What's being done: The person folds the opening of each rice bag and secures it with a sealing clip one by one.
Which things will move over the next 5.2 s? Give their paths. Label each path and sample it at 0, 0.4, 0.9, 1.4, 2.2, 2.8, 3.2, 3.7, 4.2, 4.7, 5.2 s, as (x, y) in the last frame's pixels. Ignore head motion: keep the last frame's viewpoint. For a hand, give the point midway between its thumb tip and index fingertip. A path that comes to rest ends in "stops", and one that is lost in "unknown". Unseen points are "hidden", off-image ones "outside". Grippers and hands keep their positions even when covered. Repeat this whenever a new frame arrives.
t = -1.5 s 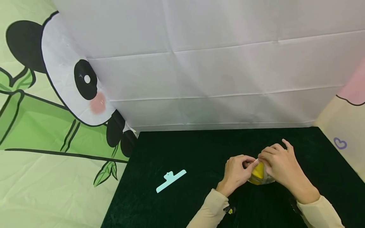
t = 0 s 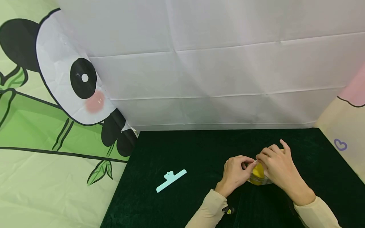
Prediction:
yellow and white rice bag: (261, 174) (261, 171) (260, 171) (257, 174) (259, 173) (265, 172) (266, 171) (267, 171) (265, 171) (263, 182) (262, 183)
left hand: (249, 162) (248, 160) (248, 160) (245, 162) (244, 163) (246, 164) (245, 164) (245, 164) (243, 165) (243, 173) (244, 174)
right hand: (254, 160) (253, 157) (253, 159) (251, 163) (250, 167) (256, 158) (263, 153) (265, 147) (265, 148) (264, 160) (260, 165)

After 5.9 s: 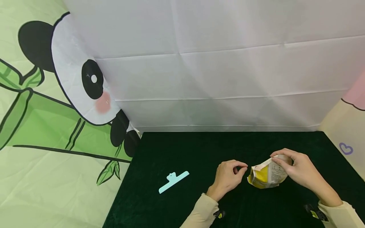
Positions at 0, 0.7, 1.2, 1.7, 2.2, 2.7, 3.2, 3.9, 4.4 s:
left hand: (241, 167) (227, 167) (225, 167) (219, 169) (215, 172) (210, 173) (203, 172) (195, 174) (182, 172)

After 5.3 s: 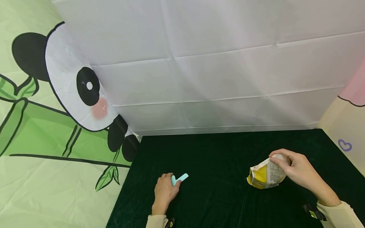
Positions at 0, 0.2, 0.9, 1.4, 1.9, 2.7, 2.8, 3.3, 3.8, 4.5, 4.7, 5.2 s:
light teal sealing clip: (175, 181) (177, 180) (180, 178) (181, 177) (187, 173) (186, 168) (188, 168) (194, 169) (201, 166) (209, 157) (212, 157) (218, 158)
left hand: (172, 177) (172, 178) (175, 178) (176, 180) (178, 175) (182, 170) (184, 170) (194, 170) (200, 169) (207, 164) (210, 164) (217, 163)

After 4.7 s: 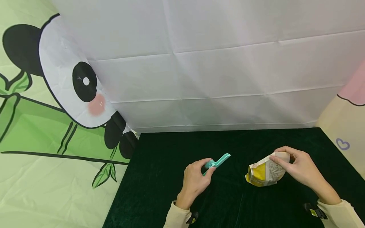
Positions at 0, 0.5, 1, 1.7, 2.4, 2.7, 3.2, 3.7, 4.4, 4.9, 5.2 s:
light teal sealing clip: (213, 164) (220, 163) (229, 168) (237, 169) (243, 167) (243, 166) (246, 167) (249, 167) (252, 166) stops
left hand: (209, 164) (215, 163) (223, 167) (231, 168) (237, 165) (236, 164) (238, 163) (241, 163) (243, 162) stops

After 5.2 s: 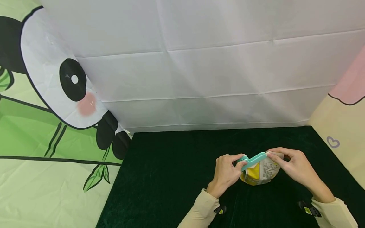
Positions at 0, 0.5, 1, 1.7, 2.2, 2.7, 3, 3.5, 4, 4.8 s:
right hand: (262, 153) (262, 153) (264, 152) (263, 165) (260, 172) stops

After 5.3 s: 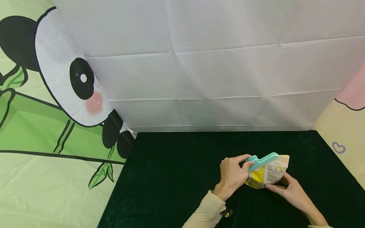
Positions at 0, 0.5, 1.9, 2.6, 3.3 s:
light teal sealing clip: (260, 162) (261, 162) (263, 160) (262, 157) (261, 155)
left hand: (246, 158) (248, 157) (250, 156) (244, 158) (235, 164)
right hand: (264, 177) (264, 176) (262, 176) (264, 173) (269, 168)

